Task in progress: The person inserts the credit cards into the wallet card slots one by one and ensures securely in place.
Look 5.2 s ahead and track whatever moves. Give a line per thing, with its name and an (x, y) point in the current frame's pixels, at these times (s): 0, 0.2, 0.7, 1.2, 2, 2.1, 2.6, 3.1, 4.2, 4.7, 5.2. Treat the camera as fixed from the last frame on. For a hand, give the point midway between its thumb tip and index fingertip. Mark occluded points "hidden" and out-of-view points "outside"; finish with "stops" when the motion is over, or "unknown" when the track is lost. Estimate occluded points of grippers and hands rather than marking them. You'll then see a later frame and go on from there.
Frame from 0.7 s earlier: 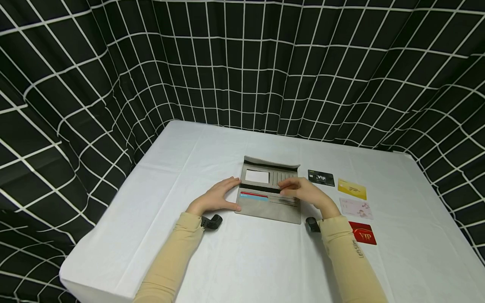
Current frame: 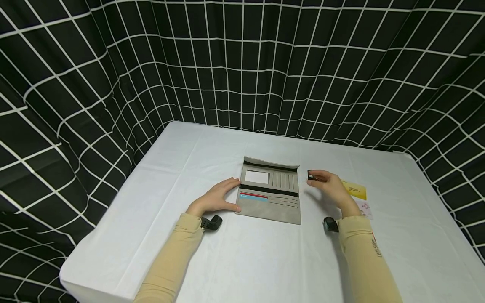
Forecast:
right hand: (314, 177) (319, 175) (325, 173) (330, 175) (333, 178) (333, 179) (332, 180) (332, 181) (336, 178) (334, 179) (338, 177)

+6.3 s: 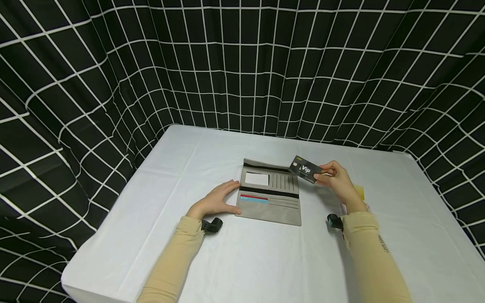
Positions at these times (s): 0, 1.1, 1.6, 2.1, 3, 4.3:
black VIP card: (306, 169) (265, 175) (257, 180) (254, 185) stops
right hand: (321, 172) (281, 176) (274, 180) (271, 183) (271, 186) (268, 188)

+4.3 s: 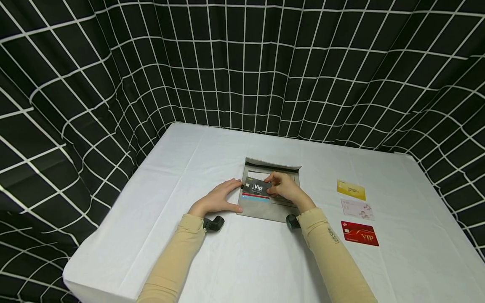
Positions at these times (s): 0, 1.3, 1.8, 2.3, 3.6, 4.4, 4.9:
right hand: (270, 187) (271, 189) (270, 191) (266, 196) (267, 199) (267, 199) (270, 195)

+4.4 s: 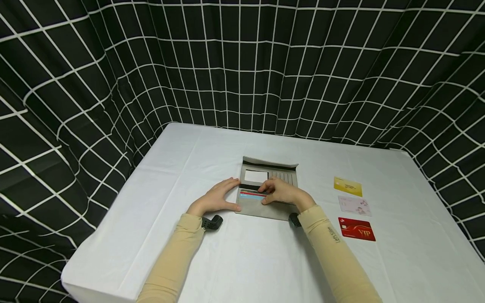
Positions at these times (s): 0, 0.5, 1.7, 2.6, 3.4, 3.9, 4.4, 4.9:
right hand: (265, 198) (268, 193) (319, 196) (357, 207) (377, 217) (376, 221) (375, 226) (374, 228)

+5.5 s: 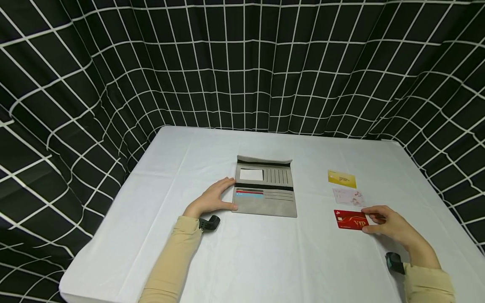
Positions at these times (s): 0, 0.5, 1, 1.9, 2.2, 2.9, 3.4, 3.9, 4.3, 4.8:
red VIP card: (352, 220) (352, 220) (355, 219) (355, 215) (351, 215) (341, 205) (325, 201) (310, 192) (299, 191) (287, 191)
right hand: (367, 221) (368, 221) (369, 220) (368, 214) (366, 211) (358, 203) (342, 199) (325, 192) (314, 190) (302, 189)

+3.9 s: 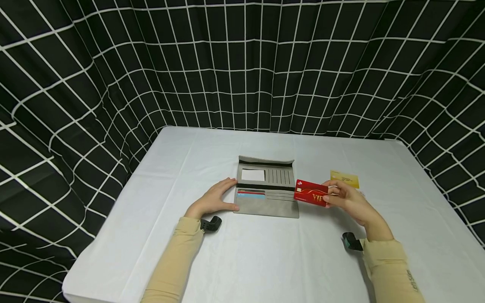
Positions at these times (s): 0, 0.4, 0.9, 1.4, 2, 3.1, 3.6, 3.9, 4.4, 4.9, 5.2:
red VIP card: (311, 193) (300, 192) (289, 191) (284, 190) (282, 191) stops
right hand: (327, 192) (316, 191) (304, 190) (300, 187) (296, 186) (297, 189) (297, 190) (297, 190) stops

